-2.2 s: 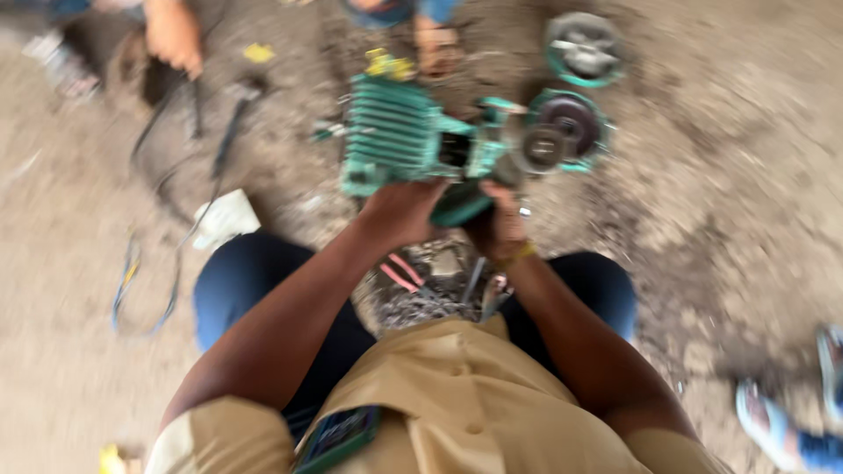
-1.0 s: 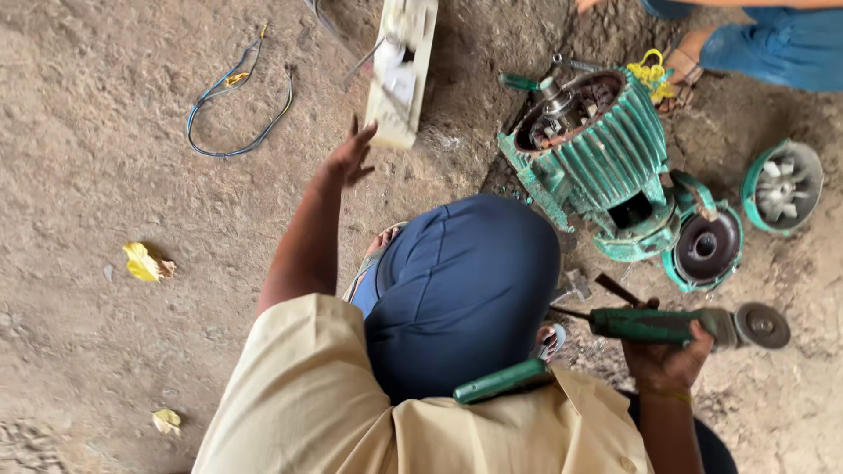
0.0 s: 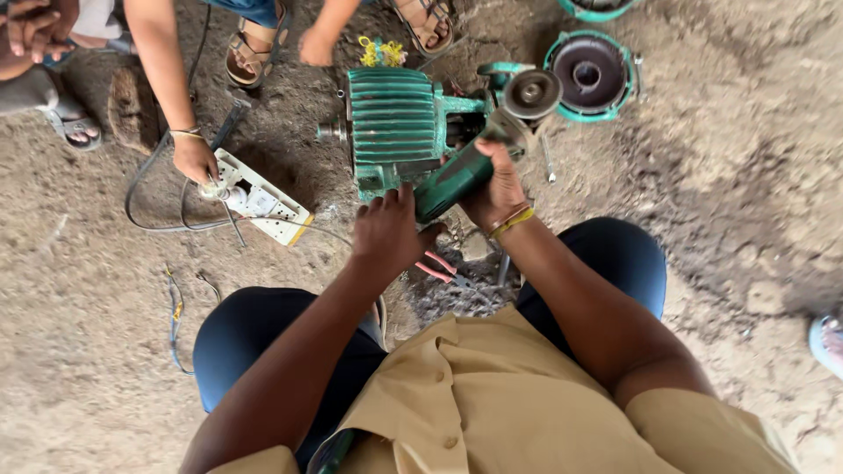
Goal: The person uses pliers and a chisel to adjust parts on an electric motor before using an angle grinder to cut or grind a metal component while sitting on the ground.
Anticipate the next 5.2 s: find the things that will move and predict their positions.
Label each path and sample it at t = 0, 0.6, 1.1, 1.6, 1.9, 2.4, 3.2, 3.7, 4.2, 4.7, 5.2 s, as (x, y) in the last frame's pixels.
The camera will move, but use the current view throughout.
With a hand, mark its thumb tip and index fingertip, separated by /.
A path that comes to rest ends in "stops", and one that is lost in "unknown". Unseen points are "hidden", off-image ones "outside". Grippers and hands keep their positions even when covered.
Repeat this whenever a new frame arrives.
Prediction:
green angle grinder: (481, 155) (481, 135) (459, 124) (458, 127) (449, 127) (447, 126) (446, 129) stops
steel chisel: hidden (475, 173) (495, 152) (492, 153) (483, 144) (482, 150) stops
left hand: (448, 229)/(404, 177) (463, 210)/(455, 173) (447, 194)/(435, 168) (436, 192)/(425, 165) (428, 196)/(418, 155) (435, 194)/(415, 156) (429, 193)/(410, 161) (427, 193)/(410, 165) stops
right hand: (482, 142)/(466, 140) (466, 149)/(467, 127) (484, 143)/(481, 142) (463, 143)/(468, 121) (452, 147)/(451, 135) (453, 147)/(457, 136) (454, 151)/(459, 145) stops

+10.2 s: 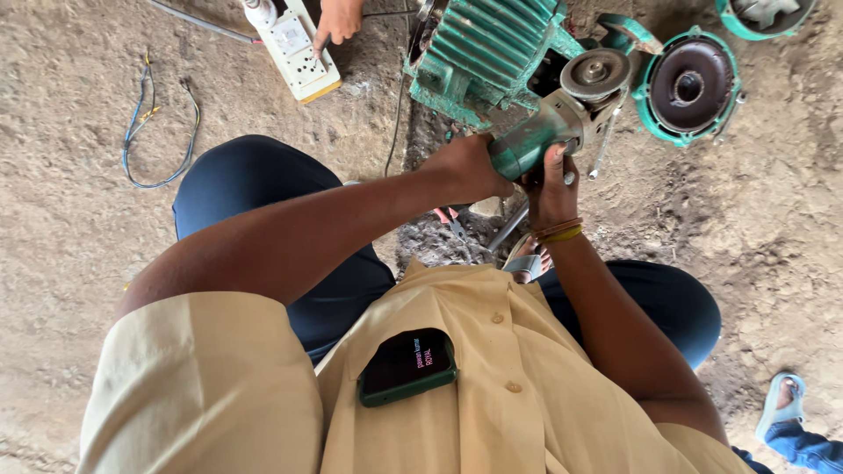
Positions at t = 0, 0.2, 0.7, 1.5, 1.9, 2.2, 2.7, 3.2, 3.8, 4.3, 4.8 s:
green angle grinder: (544, 129) (539, 133) (527, 137) (539, 134) (536, 136) (536, 140) (536, 148) (541, 152) (543, 152) (539, 155) (510, 113)
steel chisel: (561, 171) (559, 173) (558, 176) (573, 181) (571, 180) (543, 168) (493, 148) (505, 143) (508, 143) (519, 136) (516, 159)
left hand: (509, 196)/(489, 158) (511, 198)/(488, 159) (512, 199)/(488, 164) (522, 195)/(507, 175) (521, 198)/(506, 179) (521, 199)/(503, 178) (517, 204)/(497, 176) (518, 209)/(501, 183) (519, 209)/(501, 182) (515, 217)/(508, 195) (485, 181)/(466, 149)
right hand: (558, 148)/(544, 143) (558, 151)/(539, 140) (552, 155)/(537, 148) (570, 146)/(541, 132) (569, 144)/(534, 136) (571, 144)/(537, 135) (542, 143)/(516, 144) (535, 145)/(522, 145) (536, 146)/(524, 145) (531, 156)/(526, 151) (509, 172)/(512, 188)

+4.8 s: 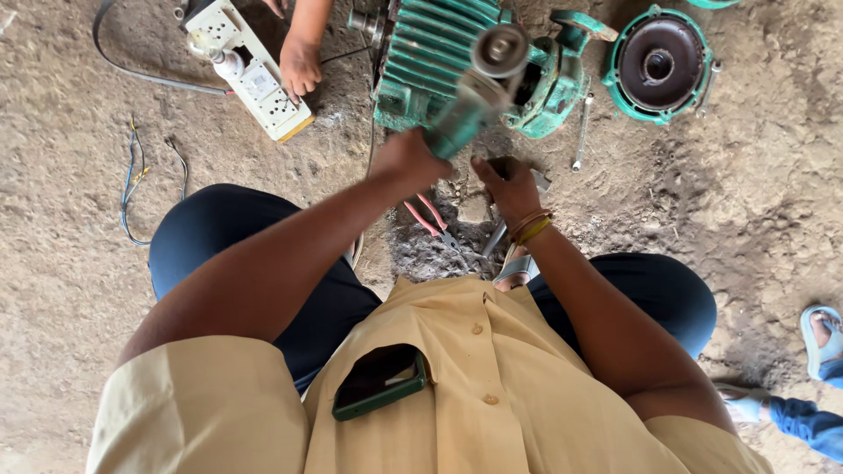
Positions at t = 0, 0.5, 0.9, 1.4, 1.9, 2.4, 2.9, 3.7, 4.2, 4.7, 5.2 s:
green angle grinder: (466, 108) (397, 113) (404, 120) stops
steel chisel: (480, 152) (483, 168) (473, 189) (484, 141) stops
left hand: (453, 180)/(430, 150) (375, 163)/(356, 135) (382, 166)/(363, 141) stops
right hand: (478, 165)/(485, 179) (485, 180)/(482, 149) (472, 187)/(470, 186) (491, 162)/(498, 146) (489, 160)/(494, 147) stops

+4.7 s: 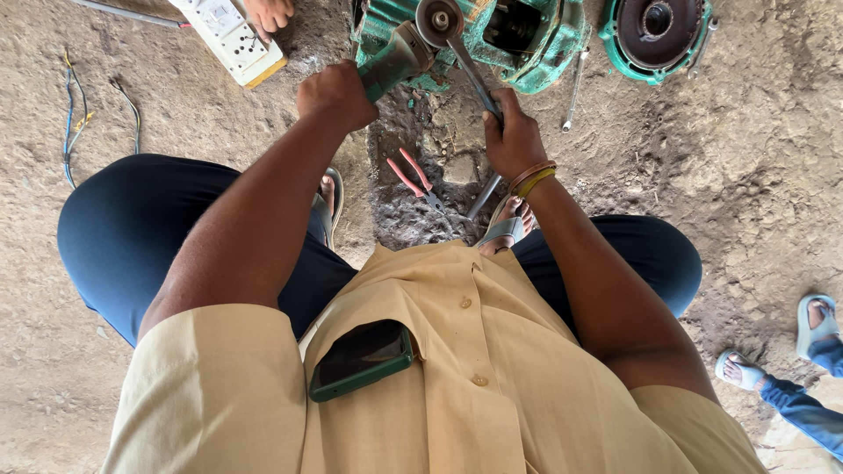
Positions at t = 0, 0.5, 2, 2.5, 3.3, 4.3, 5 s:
right hand: (485, 114)/(491, 100) (485, 116)/(491, 101) (486, 116)/(491, 99) (487, 115)/(493, 97) (488, 106)/(494, 88) (489, 106)/(495, 91) (509, 95)/(486, 103)

